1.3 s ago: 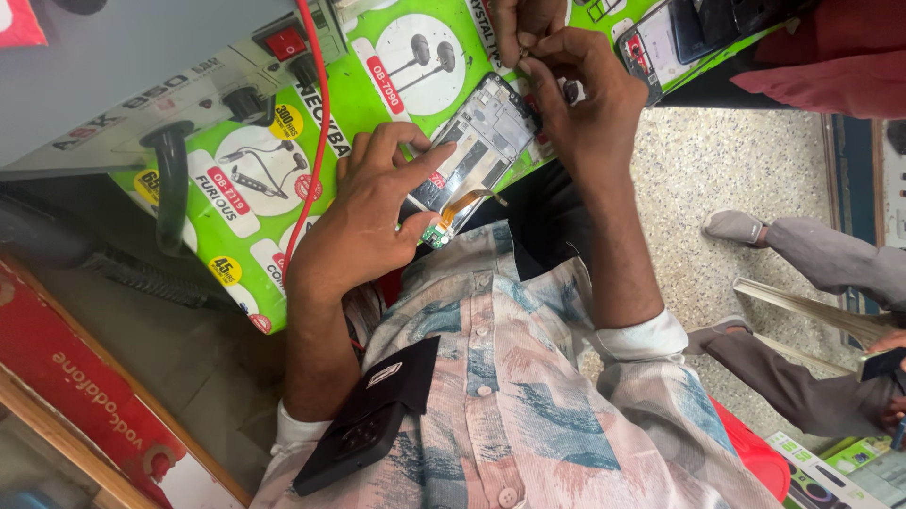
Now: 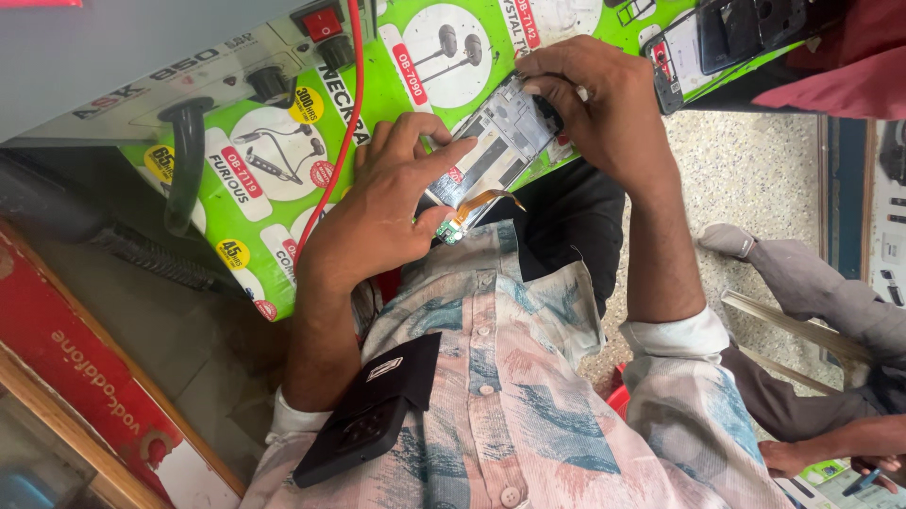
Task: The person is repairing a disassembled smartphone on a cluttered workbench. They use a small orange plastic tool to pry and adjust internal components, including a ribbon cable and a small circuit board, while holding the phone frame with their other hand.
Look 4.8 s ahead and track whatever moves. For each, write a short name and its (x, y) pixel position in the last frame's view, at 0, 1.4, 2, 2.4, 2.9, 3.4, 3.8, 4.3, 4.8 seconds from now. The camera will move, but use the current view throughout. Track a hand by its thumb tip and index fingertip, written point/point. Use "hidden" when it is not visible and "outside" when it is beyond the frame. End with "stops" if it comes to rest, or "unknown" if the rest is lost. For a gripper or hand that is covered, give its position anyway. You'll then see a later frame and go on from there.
tiny dark phone component: (520, 76) hidden (507, 92) hidden hidden hidden (515, 102) stops
right hand: (534, 85)/(530, 65) (636, 53)/(629, 43) (513, 104)/(522, 83) (506, 111)/(526, 82) (503, 103)/(519, 88) (503, 103)/(522, 90) (597, 110)/(623, 86) (720, 126)/(748, 106) (572, 103)/(586, 70)

